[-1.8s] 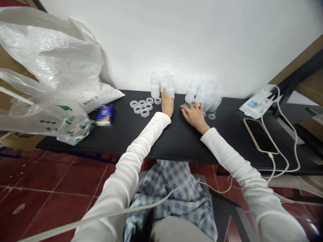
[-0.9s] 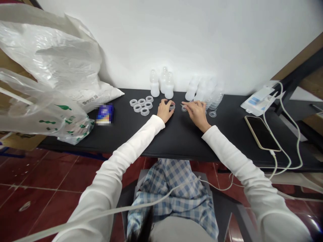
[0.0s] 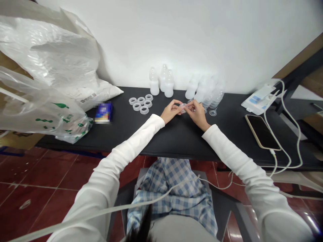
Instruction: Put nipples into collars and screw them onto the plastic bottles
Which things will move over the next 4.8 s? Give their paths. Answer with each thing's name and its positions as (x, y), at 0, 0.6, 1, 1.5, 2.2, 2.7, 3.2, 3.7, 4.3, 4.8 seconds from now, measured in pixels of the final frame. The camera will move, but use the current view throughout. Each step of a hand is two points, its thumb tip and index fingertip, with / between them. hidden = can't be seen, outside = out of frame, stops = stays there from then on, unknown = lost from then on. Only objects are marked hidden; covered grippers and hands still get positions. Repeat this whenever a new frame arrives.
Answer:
left hand: (184, 106)/(181, 105) (184, 106)/(182, 103) (184, 107)/(180, 103) (184, 108)/(178, 105) (185, 106)/(177, 107) (185, 107)/(180, 105) (184, 107)/(180, 104) (183, 107)/(179, 105) (181, 108)/(180, 102) (193, 95)/(186, 86)
right hand: (182, 106)/(186, 107) (181, 107)/(183, 107) (183, 104)/(186, 107) (182, 106)/(184, 109) (181, 105)/(185, 110) (184, 105)/(187, 107) (183, 107)/(187, 106) (183, 106)/(187, 106) (185, 103)/(185, 104) (212, 96)/(208, 97)

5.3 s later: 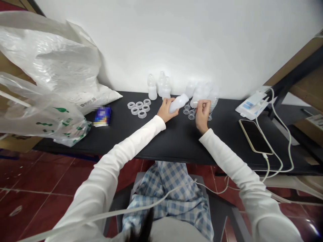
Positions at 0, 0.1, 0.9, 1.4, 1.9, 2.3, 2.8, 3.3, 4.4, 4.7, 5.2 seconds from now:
white collar ring: (188, 105) (189, 105) (178, 111) (176, 112) (178, 109) (177, 110) (178, 113) (178, 110) (184, 108) (176, 107) (175, 108)
frosted plastic bottle: (178, 103) (173, 110) (167, 111) (167, 111) (167, 108) (167, 109) (168, 111) (168, 109) (172, 108) (165, 108) (165, 108)
left hand: (177, 109)/(175, 100) (172, 115)/(172, 104) unknown

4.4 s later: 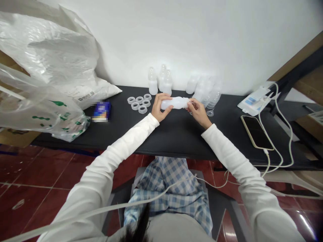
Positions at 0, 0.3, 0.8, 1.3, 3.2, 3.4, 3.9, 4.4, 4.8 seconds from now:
white collar ring: (186, 103) (177, 103) (176, 103) (176, 102) (189, 109) (190, 107) (188, 108) (164, 86) (160, 83)
clear silicone nipple: (191, 104) (182, 103) (182, 103) (181, 103) hidden hidden hidden (164, 79) (160, 77)
frosted plastic bottle: (174, 103) (167, 103) (167, 103) (166, 102) (178, 109) (179, 107) (178, 107) (164, 96) (160, 91)
clear bottle cap: hidden hidden (214, 98) (205, 99) (194, 109) (195, 107) (193, 108) (164, 78) (160, 76)
left hand: (172, 107)/(170, 100) (161, 92)/(162, 98) (162, 92)/(162, 98) (161, 92)/(162, 98) (180, 110)/(175, 105) (179, 109)/(176, 102) (178, 113)/(178, 101) (166, 99)/(160, 95) (163, 94)/(158, 90)
right hand: (187, 102)/(184, 103) (202, 95)/(206, 88) (203, 97)/(209, 93) (199, 97)/(202, 91) (190, 98)/(192, 108) (193, 97)/(193, 106) (191, 98)/(194, 107) (187, 105)/(186, 105) (186, 108)/(185, 107)

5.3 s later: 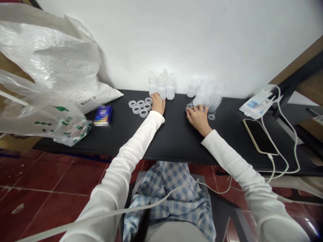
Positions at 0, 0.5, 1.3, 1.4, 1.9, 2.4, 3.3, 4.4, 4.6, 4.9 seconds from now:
white collar ring: (144, 114) (160, 116) (181, 109) stops
left hand: (165, 98)/(162, 94) (162, 119)/(161, 114) (179, 104)/(178, 108) (182, 105)/(180, 107) (186, 111)/(180, 109) (183, 111)/(178, 111) (184, 110)/(178, 108) stops
right hand: (188, 112)/(186, 109) (184, 111)/(180, 107) (185, 109)/(186, 108) (185, 109)/(187, 108) (185, 109)/(189, 106) (182, 110)/(183, 112) (183, 110)/(183, 107) (182, 110)/(186, 109) (182, 110)/(187, 111) (181, 112)/(187, 110)

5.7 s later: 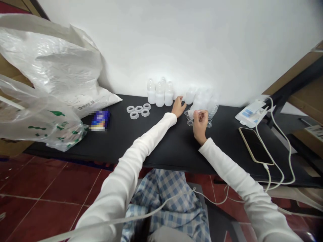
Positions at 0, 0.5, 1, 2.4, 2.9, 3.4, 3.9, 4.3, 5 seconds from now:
white collar ring: (200, 112) (207, 110) (186, 111) (177, 115) (183, 118) (185, 118) (180, 111) (180, 111) (180, 116)
clear silicone nipple: hidden hidden (191, 112) (183, 115) (187, 119) (186, 115) (185, 111) (185, 111) (184, 115)
frosted plastic bottle: (190, 96) (188, 96) (174, 114) (167, 114) (171, 118) (174, 118) (169, 112) (168, 113) (168, 117)
clear bottle cap: hidden hidden hidden hidden hidden hidden (211, 108) (211, 111) (188, 115)
left hand: (185, 104)/(184, 97) (190, 99)/(185, 93) (175, 119)/(174, 108) (162, 104)/(163, 109) (174, 121)/(174, 112) (174, 124)/(177, 119) (170, 117)/(170, 106) (169, 117)/(168, 107) (171, 119)/(170, 112)
right hand: (196, 111)/(197, 114) (203, 108)/(202, 110) (189, 112)/(189, 110) (177, 124)/(180, 111) (183, 118)/(184, 118) (187, 113)/(185, 121) (200, 108)/(201, 104) (202, 108)/(205, 106) (185, 117)/(188, 110)

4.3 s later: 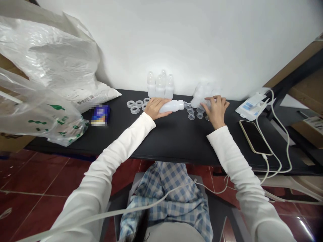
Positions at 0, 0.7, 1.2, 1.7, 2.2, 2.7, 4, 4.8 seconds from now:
white collar ring: (181, 105) (181, 109) (183, 115) (187, 114) (135, 76) (141, 81) stops
clear silicone nipple: (186, 105) (186, 108) (189, 112) (192, 115) (134, 70) (140, 76) stops
frosted plastic bottle: (170, 106) (170, 111) (172, 115) (176, 115) (137, 86) (143, 90) stops
clear bottle cap: (212, 104) (189, 108) (189, 115) (192, 114) (134, 70) (140, 75) stops
white collar ring: (144, 108) (144, 108) (144, 108) (144, 108) (144, 108) (144, 108) (179, 109) (180, 112)
left hand: (170, 111)/(169, 101) (172, 113)/(171, 106) (173, 108)/(171, 114) (179, 122)/(178, 109) (141, 87)/(133, 81) (144, 93)/(140, 89) (176, 105)/(173, 108) (181, 111)/(177, 110)
right hand: (203, 102)/(206, 99) (186, 110)/(189, 104) (185, 111)/(191, 115) (188, 105)/(195, 112) (195, 104)/(189, 109) (186, 115)/(188, 115) (183, 113)/(183, 112) (182, 110)/(183, 108)

